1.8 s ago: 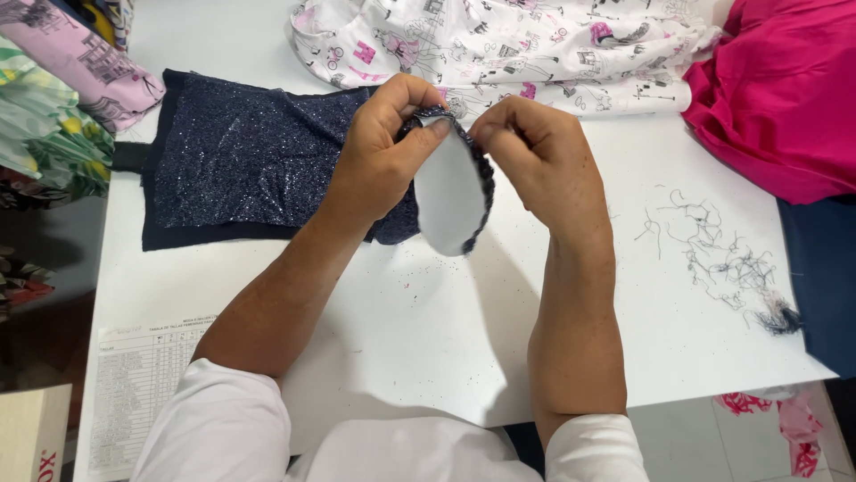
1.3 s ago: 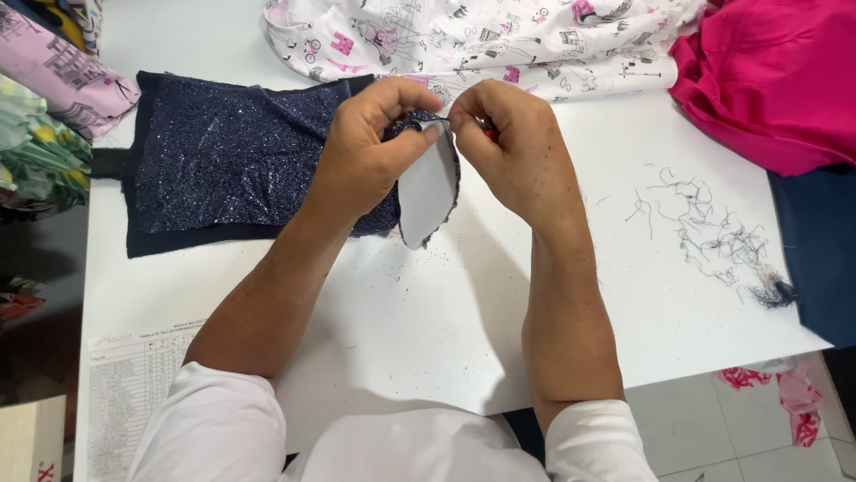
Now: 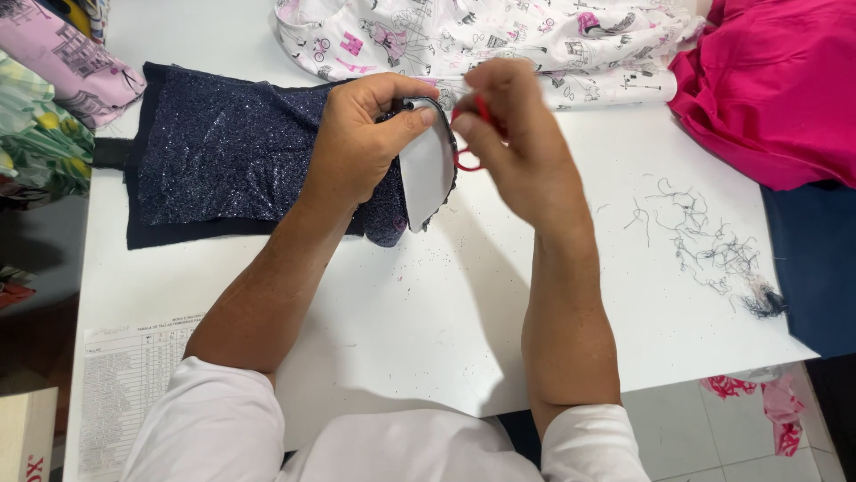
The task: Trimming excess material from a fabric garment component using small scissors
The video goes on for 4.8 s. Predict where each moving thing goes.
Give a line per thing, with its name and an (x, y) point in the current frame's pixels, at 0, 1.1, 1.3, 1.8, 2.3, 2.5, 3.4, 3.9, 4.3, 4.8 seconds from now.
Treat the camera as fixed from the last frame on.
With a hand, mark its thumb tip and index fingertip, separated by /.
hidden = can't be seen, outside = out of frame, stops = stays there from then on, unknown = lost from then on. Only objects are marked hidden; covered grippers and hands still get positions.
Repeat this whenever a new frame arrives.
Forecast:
navy glitter garment with grey-lined cups: (284, 158) (292, 161) (299, 162) (297, 160) (307, 158) (303, 161) (325, 168) (325, 171) (327, 175) (315, 170)
red thread snips: (479, 123) (488, 143) (504, 139) (493, 136) (489, 122) (494, 137) (486, 242) (472, 245) (473, 251) (472, 236)
left hand: (433, 111)/(439, 93) (432, 117)/(421, 85) (438, 105)/(408, 108) (439, 115)/(433, 117) (447, 126)/(433, 123) (448, 116)/(430, 123) (448, 197)/(434, 194) (439, 194)/(430, 200) (436, 197)/(402, 205) (424, 183)/(401, 199)
right hand: (466, 121)/(475, 91) (469, 130)/(472, 75) (486, 114)/(502, 64) (472, 120)/(486, 66) (476, 126)/(480, 64) (469, 125)/(481, 82) (470, 195)/(461, 198) (448, 202)/(454, 216) (449, 205)/(451, 219) (455, 208)/(452, 189)

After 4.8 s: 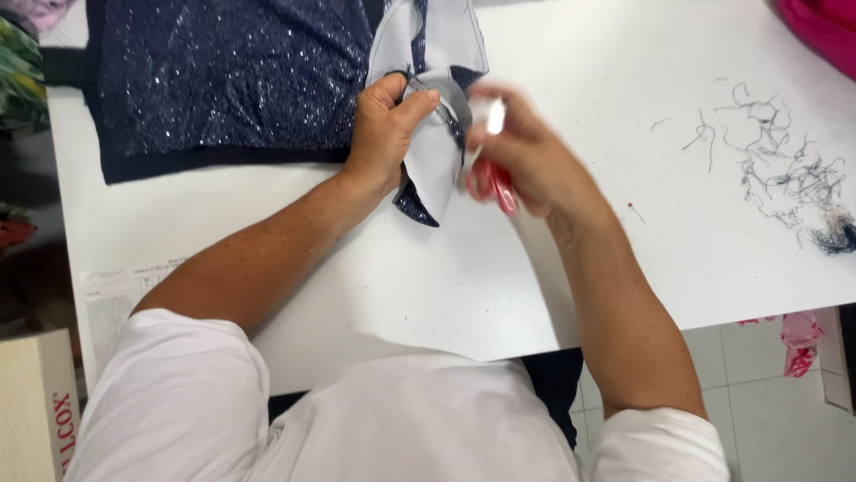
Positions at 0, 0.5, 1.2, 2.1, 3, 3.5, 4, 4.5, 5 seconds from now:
red thread snips: (496, 163) (496, 133) (469, 141) (477, 141) (486, 151) (484, 124) (504, 114) (492, 141) (492, 139)
left hand: (435, 95)/(407, 116) (436, 97)/(393, 120) (441, 98)/(398, 123) (440, 100)/(398, 126) (441, 103)/(400, 125) (464, 117)/(451, 111) (453, 127)/(446, 118) (445, 123)/(440, 119) (447, 126)/(440, 128)
right hand: (476, 128)/(471, 102) (488, 151)/(497, 138) (475, 156)/(478, 161) (475, 157)/(483, 158) (485, 149)/(491, 138) (475, 142)/(474, 121) (486, 135)/(493, 107) (489, 155)/(488, 138) (490, 153)/(491, 135)

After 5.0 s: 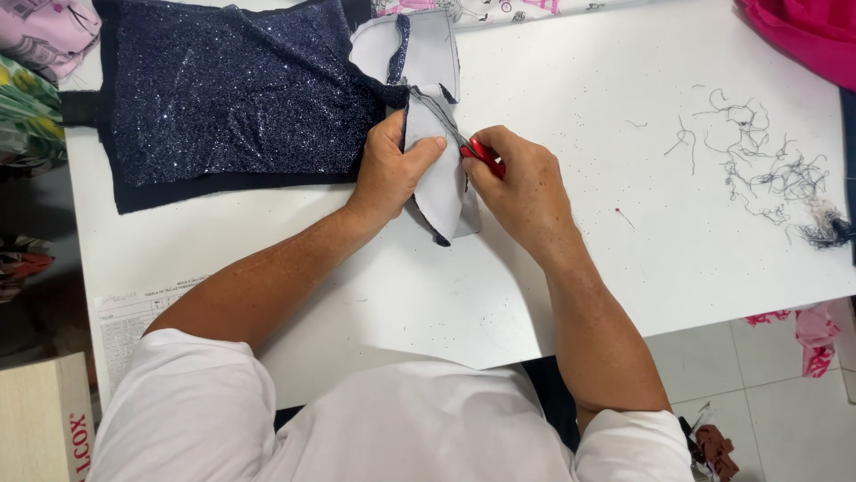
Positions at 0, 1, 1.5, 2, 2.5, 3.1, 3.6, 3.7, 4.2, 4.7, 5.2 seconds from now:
navy glitter garment with grey-lined cups: (290, 107) (291, 104) (288, 102) (289, 101) (265, 112) (259, 98) (259, 95) (258, 96) (260, 99) (254, 95) (229, 107)
red thread snips: (477, 151) (478, 149) (513, 124) (485, 139) (473, 71) (461, 44) (457, 86) (453, 87) (484, 62) (444, 82) (419, 100)
left hand: (435, 142)/(429, 144) (439, 142)/(432, 145) (448, 140)/(444, 131) (448, 147)/(450, 125) (435, 88)/(425, 73) (414, 71)/(399, 47) (415, 67)/(396, 56) (413, 68)/(395, 56) (407, 52)/(393, 40) (406, 83)/(393, 79) (361, 87)/(345, 89)
right hand: (476, 165)/(476, 148) (471, 165)/(468, 151) (498, 137)/(500, 100) (463, 149)/(463, 146) (446, 95)/(443, 89) (445, 61)/(456, 36) (455, 103)/(453, 77) (453, 104)/(452, 78) (442, 75)/(462, 26) (433, 90)/(427, 92) (408, 112)/(414, 93)

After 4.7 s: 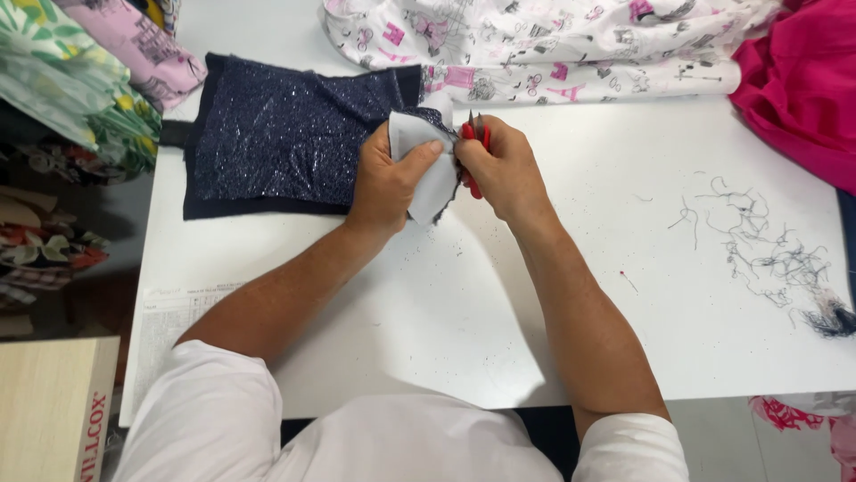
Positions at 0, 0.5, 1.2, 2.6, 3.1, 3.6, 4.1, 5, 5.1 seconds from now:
navy glitter garment with grey-lined cups: (324, 138) (304, 144) (318, 139) (332, 146) stops
red thread snips: (475, 145) (453, 155) (466, 153) (496, 134) (510, 126) (494, 151) (489, 158) stops
left hand: (444, 142)/(434, 137) (408, 141)/(394, 142) (434, 121)/(420, 123) (454, 154)/(453, 154) (437, 132)/(414, 123) (446, 137)/(446, 144) (442, 141)/(449, 143) (444, 144)/(449, 147) (448, 148)/(452, 152)
right hand: (465, 150)/(460, 151) (443, 163)/(449, 150) (462, 168)/(464, 151) (480, 149)/(484, 126) (483, 146)/(501, 126) (479, 162)/(485, 131) (485, 178)/(481, 155) (480, 174)/(482, 169) (475, 173)/(481, 165)

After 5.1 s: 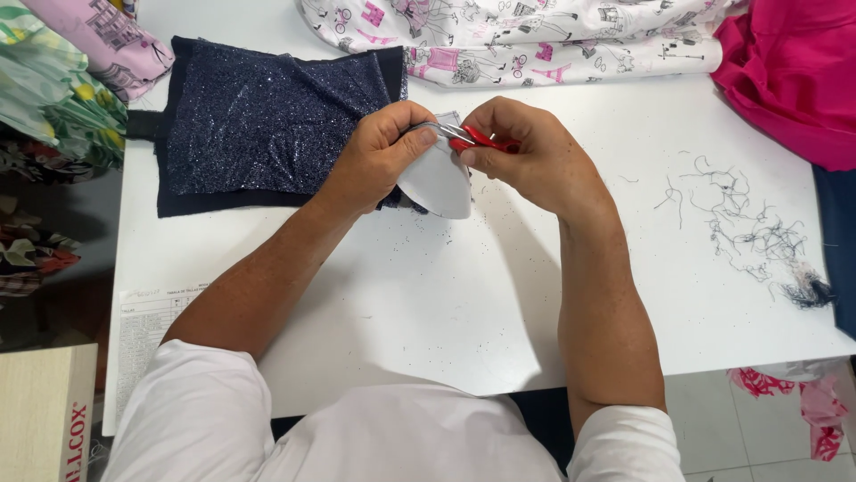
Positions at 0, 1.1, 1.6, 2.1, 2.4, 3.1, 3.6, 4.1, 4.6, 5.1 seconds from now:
red thread snips: (473, 138) (487, 144) (479, 146) (482, 137) (513, 124) (470, 135) (479, 158) (481, 163) (573, 118) (486, 151)
left hand: (435, 132)/(440, 136) (432, 140)/(437, 127) (438, 149)/(443, 133) (441, 148)/(443, 146) (438, 140)/(439, 139) (441, 160)/(440, 154) (435, 157)/(440, 151) (438, 160)/(443, 154) (442, 162)/(438, 164) (450, 168)/(447, 148)
right hand: (464, 157)/(471, 149) (479, 155)/(473, 148) (472, 162)/(465, 141) (472, 149)/(473, 132) (492, 149)/(503, 110) (469, 152)/(462, 134) (480, 170)/(473, 156) (474, 174)/(469, 161) (568, 99)/(574, 91) (482, 168)/(473, 148)

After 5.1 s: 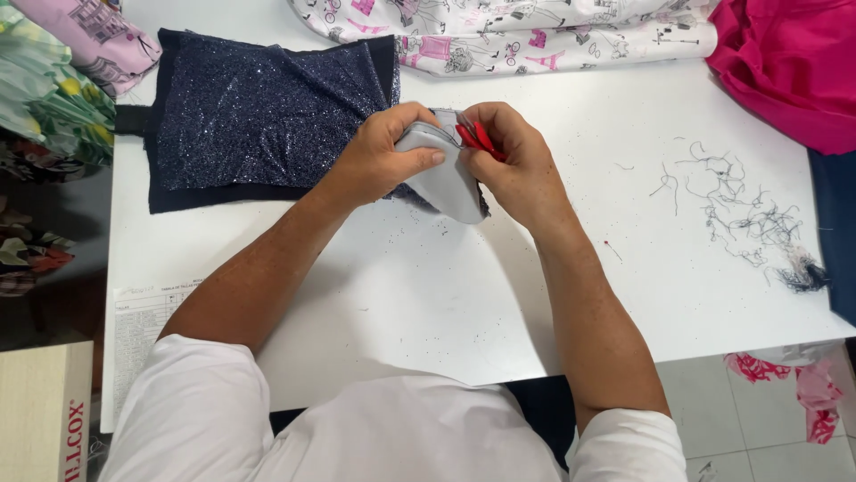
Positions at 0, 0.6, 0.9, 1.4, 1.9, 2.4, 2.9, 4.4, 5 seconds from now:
red thread snips: (477, 138) (475, 134) (479, 136) (486, 135) (481, 139) (484, 137) (480, 127) (460, 162) (461, 162)
left hand: (441, 156)/(438, 136) (430, 140)/(423, 151) (445, 145)/(437, 137) (440, 142)/(438, 137) (458, 148)/(448, 128) (457, 149)/(449, 127) (450, 142)/(436, 126) (440, 147)/(426, 133) (442, 143)/(426, 130)
right hand: (474, 155)/(464, 135) (465, 145)/(464, 109) (466, 150)/(467, 110) (479, 149)/(479, 111) (477, 155)/(477, 114) (479, 154)/(484, 104) (470, 148)/(480, 108) (473, 150)/(461, 145) (471, 152)/(467, 135)

